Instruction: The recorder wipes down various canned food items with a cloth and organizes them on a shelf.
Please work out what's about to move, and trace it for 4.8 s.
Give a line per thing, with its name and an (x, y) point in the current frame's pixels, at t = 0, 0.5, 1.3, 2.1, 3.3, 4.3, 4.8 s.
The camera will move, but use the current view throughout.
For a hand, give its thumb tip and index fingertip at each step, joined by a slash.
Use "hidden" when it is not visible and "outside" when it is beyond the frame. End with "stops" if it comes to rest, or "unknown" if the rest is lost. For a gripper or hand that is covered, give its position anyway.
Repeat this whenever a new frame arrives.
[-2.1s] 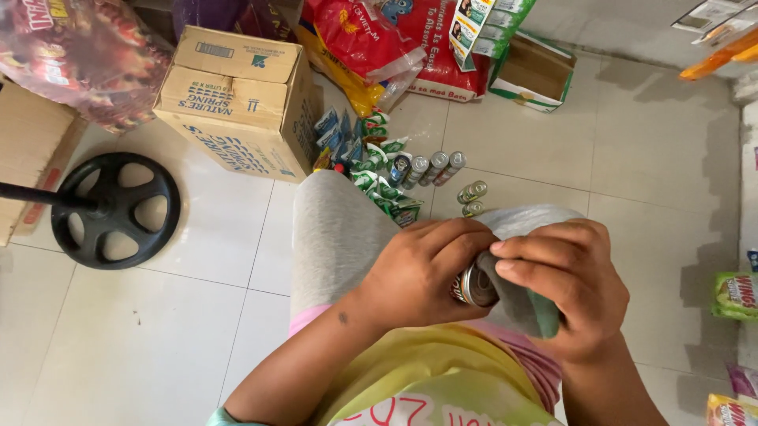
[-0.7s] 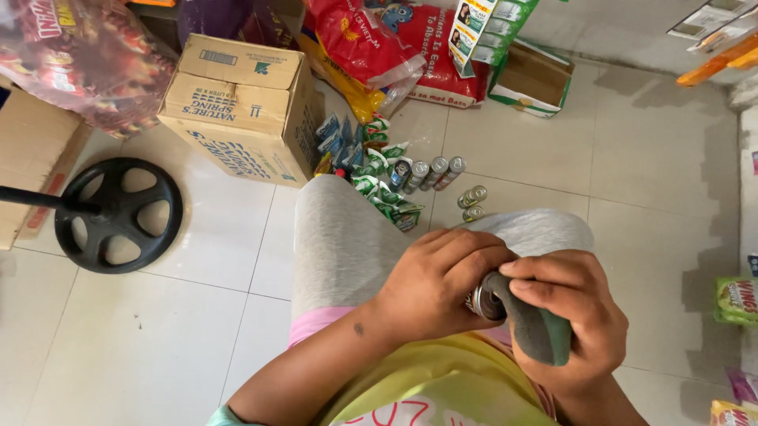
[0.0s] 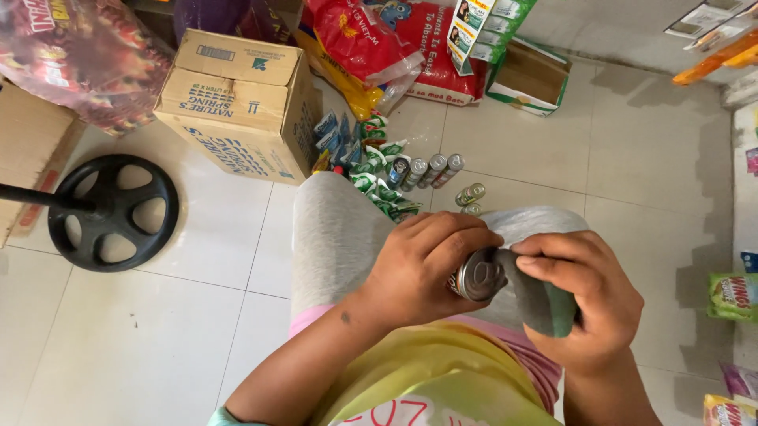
green Young's Town sardine can: (474, 277) (472, 285) (461, 294) (471, 272) (476, 284) (450, 241) (429, 217)
dark gray-green cloth: (541, 298) (519, 308) (510, 331) (526, 283) (515, 311) (533, 299) (495, 265)
left hand: (488, 283)/(493, 238) (493, 302)/(497, 246) (484, 319)/(495, 261) (479, 286)/(482, 235) (499, 302)/(510, 257) (478, 262)/(473, 222) (390, 175)/(431, 188)
right hand: (514, 278)/(532, 260) (482, 292)/(512, 269) (475, 321)/(490, 300) (496, 253)/(514, 249) (482, 285)/(510, 274) (499, 278)/(527, 264) (472, 239)/(490, 235)

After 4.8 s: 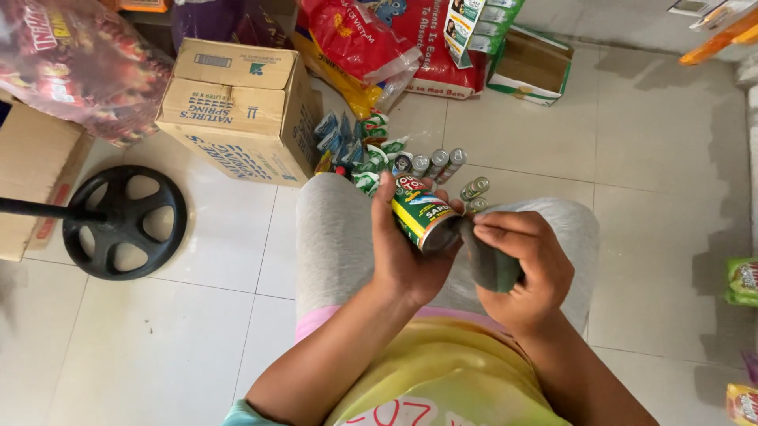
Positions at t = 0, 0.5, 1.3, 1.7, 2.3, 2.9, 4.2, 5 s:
green Young's Town sardine can: (424, 214) (425, 217) (425, 223) (432, 220) (441, 201) (494, 114) outside outside
dark gray-green cloth: (490, 262) (468, 283) (449, 298) (456, 296) (552, 213) (533, 108) outside outside
left hand: (383, 175)/(425, 185) (387, 178)/(430, 190) (389, 183)/(431, 194) (396, 182)/(431, 188) (440, 162)/(445, 167) (521, 115)/(515, 93) outside outside
right hand: (467, 236)/(483, 231) (448, 262)/(461, 251) (434, 282)/(445, 269) (438, 292)/(452, 273) (567, 209)/(577, 196) (574, 95)/(539, 92) outside outside

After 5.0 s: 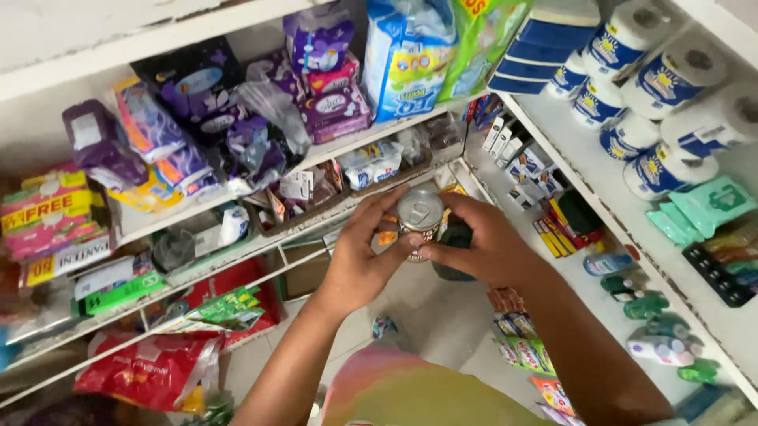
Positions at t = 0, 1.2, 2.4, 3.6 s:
green Young's Town sardine can: (419, 222) outside outside outside
dark gray-green cloth: (454, 251) outside outside outside
left hand: (418, 244)/(409, 190) outside outside outside
right hand: (424, 259)/(425, 212) outside outside outside

